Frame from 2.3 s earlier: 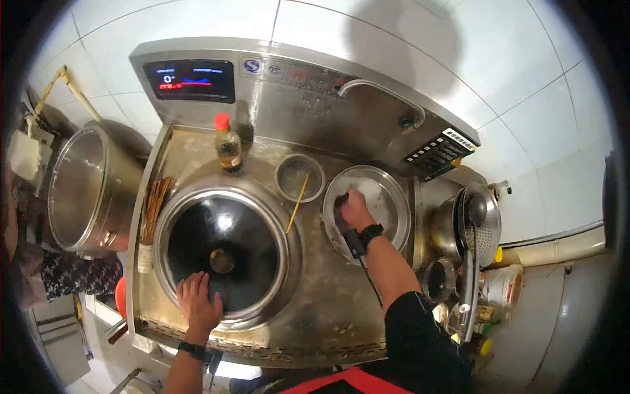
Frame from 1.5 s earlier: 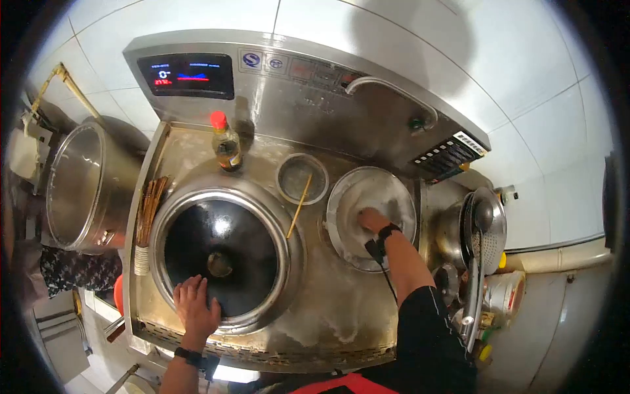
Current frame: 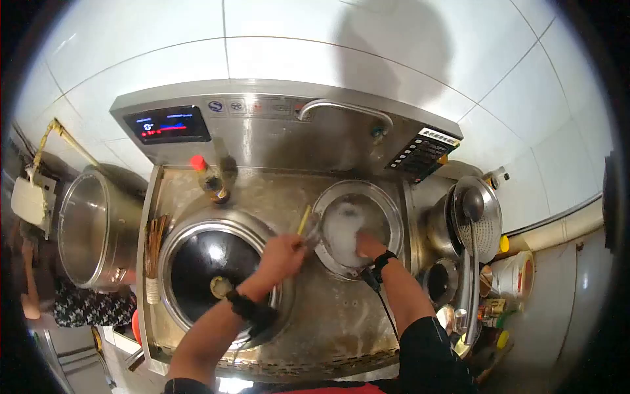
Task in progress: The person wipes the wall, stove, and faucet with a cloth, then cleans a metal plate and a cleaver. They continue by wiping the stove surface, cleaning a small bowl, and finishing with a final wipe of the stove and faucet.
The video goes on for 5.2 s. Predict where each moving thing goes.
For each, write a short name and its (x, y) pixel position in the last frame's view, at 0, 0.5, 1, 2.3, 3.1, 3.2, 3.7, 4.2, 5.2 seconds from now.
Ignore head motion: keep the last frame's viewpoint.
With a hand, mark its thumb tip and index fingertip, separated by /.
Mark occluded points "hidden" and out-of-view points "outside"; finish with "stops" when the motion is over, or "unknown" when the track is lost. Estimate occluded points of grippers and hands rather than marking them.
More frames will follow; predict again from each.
blue cloth: (360, 239) (335, 186) (291, 208) (355, 226) (374, 244) (373, 247) (316, 224) (288, 240) (214, 205)
small steel bowl: (306, 229) (316, 326) (308, 333) (358, 305) stops
wooden chopstick: (302, 225) (319, 323) (311, 329) (342, 326) stops
red-capped sauce bottle: (211, 180) (211, 180) (211, 180) (211, 180) (285, 215) (299, 240) (343, 322) (338, 320) (338, 320)
left hand: (304, 250)/(301, 248) (306, 346)/(307, 339) (298, 354)/(301, 347) (282, 283)/(283, 266) (294, 223)/(288, 212) (312, 246)/(306, 234) (330, 323)/(334, 305) (288, 235)/(285, 228) (213, 211)/(214, 206)
right hand: (360, 249)/(360, 242) (349, 179)/(348, 175) (302, 208)/(303, 201) (352, 244)/(354, 229) (384, 242)/(379, 237) (384, 241)/(379, 236) (323, 235)/(321, 225) (345, 267)/(350, 268) (348, 264)/(353, 266)

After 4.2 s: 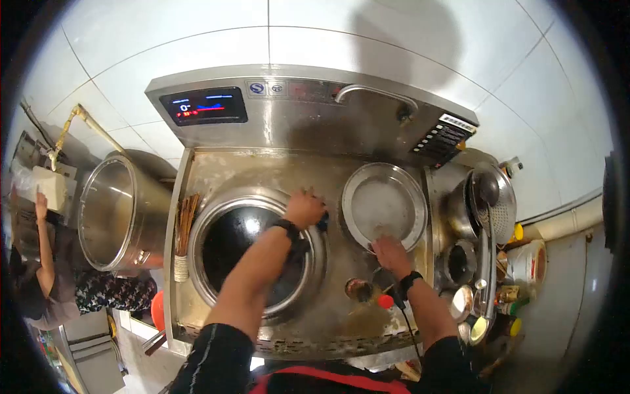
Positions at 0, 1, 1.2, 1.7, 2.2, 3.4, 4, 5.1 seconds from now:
blue cloth: (320, 217) (250, 183) (305, 198) (328, 274) (261, 186) (230, 317) (301, 307) (358, 207)
left hand: (320, 211)/(317, 205) (247, 188)/(248, 184) (306, 212)/(304, 203) (320, 304)/(328, 286) (254, 195)/(254, 190) (245, 331)/(243, 324) (216, 303)/(216, 295) (179, 271)/(164, 248)
right hand: (373, 243)/(377, 245) (375, 241)/(379, 244) (375, 242)/(379, 245) (377, 243)/(380, 244) (377, 242)/(382, 246) (330, 291)/(325, 284) (315, 294)/(319, 284) (359, 199)/(359, 193)

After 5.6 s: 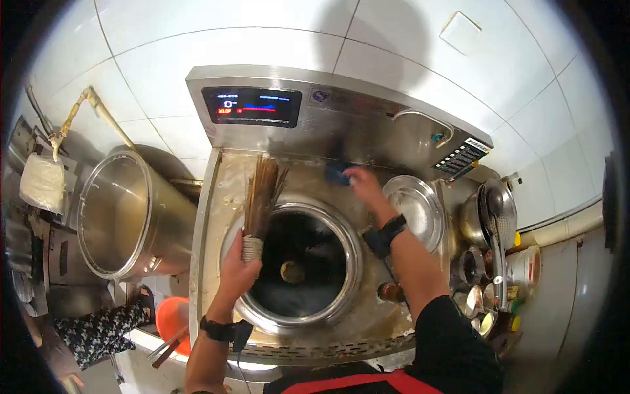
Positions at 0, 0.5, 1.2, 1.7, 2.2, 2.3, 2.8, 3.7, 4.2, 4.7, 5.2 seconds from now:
blue cloth: (339, 173) (340, 179) (290, 173) (237, 195) (217, 283) (215, 280) (276, 181) (249, 172) (229, 186) (216, 293) (224, 307)
bamboo wok brush: (259, 212) (361, 219) (361, 210) stops
left hand: (255, 260)/(239, 229) (339, 228)/(343, 209) (269, 189)/(287, 175) (226, 222)/(229, 209) (213, 302)/(212, 300) (210, 287)/(208, 286) (275, 184)/(272, 180) (242, 184)/(257, 168) (218, 201)/(227, 185) (223, 312)/(221, 295) (218, 302)/(214, 295)
right hand: (350, 177)/(346, 172) (359, 221)/(373, 205) (335, 229)/(349, 216) (330, 229)/(345, 218) (329, 226)/(345, 215) stops

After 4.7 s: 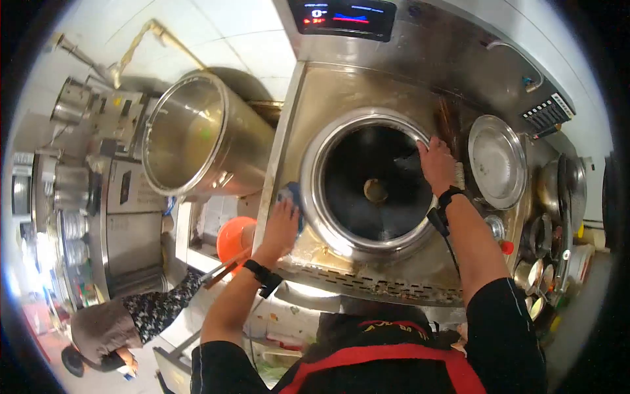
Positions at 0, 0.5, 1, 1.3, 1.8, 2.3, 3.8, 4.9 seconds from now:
blue cloth: (290, 204) (301, 211) (302, 191) (340, 249) (305, 199) (302, 82) (273, 247) (293, 145)
left hand: (293, 227)/(294, 208) (292, 211)/(289, 204) (312, 200)/(307, 187) (356, 263)/(347, 248) (299, 183)/(298, 184) (295, 63)/(291, 67) (270, 261)/(252, 242) (280, 163)/(274, 140)

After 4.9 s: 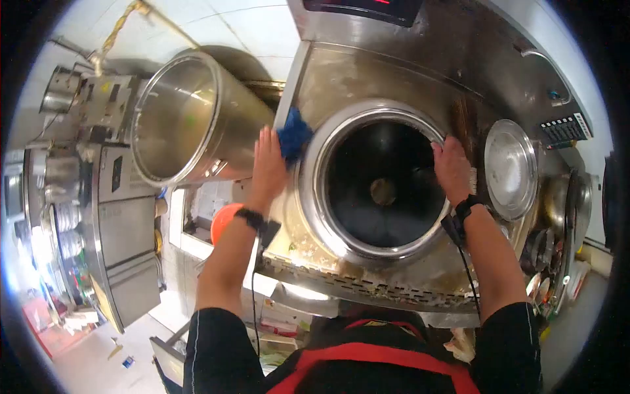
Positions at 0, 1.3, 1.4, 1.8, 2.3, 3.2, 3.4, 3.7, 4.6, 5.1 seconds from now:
blue cloth: (293, 136) (309, 90) (317, 73) (302, 89) (264, 236) (396, 277) (392, 291) stops
small steel bowl: (503, 234) (503, 234) (503, 234) (503, 234) (503, 234) (503, 234) (503, 234) (503, 234) (432, 253) (406, 83)
wooden chopstick: hidden hidden hidden hidden hidden (497, 279) (497, 279) (495, 272) (451, 282) (424, 85)
left hand: (279, 157)/(273, 131) (306, 77)/(294, 59) (315, 59)/(300, 46) (292, 104)/(284, 84) (260, 266)/(242, 246) (388, 304)/(394, 291) (421, 286)/(423, 273) (467, 273)/(456, 266) (418, 274)/(413, 268) (397, 88)/(394, 95)
right hand: (433, 143)/(448, 142) (435, 146)/(449, 137) (434, 146)/(447, 138) (434, 145)/(447, 140) (433, 144)/(445, 139) (471, 274)/(469, 268) (486, 267)/(490, 267) (484, 259)/(482, 257) (450, 296)/(445, 290) (498, 259)/(506, 251)

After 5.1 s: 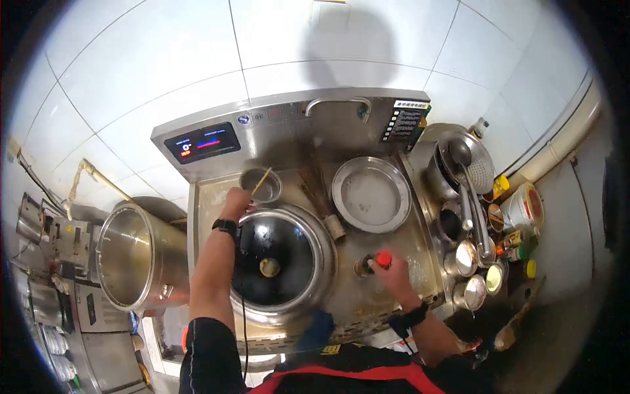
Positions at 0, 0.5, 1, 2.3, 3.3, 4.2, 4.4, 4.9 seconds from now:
blue cloth: (316, 331) (316, 331) (316, 331) (316, 331) (328, 331) (361, 187) (359, 188) (325, 156)
red-capped sauce bottle: (372, 264) (350, 240) (243, 202) (210, 199) stops
bamboo wok brush: (323, 205) (323, 205) hidden (342, 256) (207, 284) stops
left hand: (249, 194)/(251, 199) (256, 187)/(248, 191) (255, 213)/(239, 195) (340, 283)/(333, 270) (213, 295)/(198, 284) (254, 283)/(238, 273) stops
right hand: (371, 262)/(379, 253) (355, 242)/(361, 231) (229, 212)/(227, 190) (356, 297)/(353, 292) (340, 326)/(343, 321) (359, 202)/(360, 197) (354, 209)/(357, 208) (337, 141)/(333, 142)

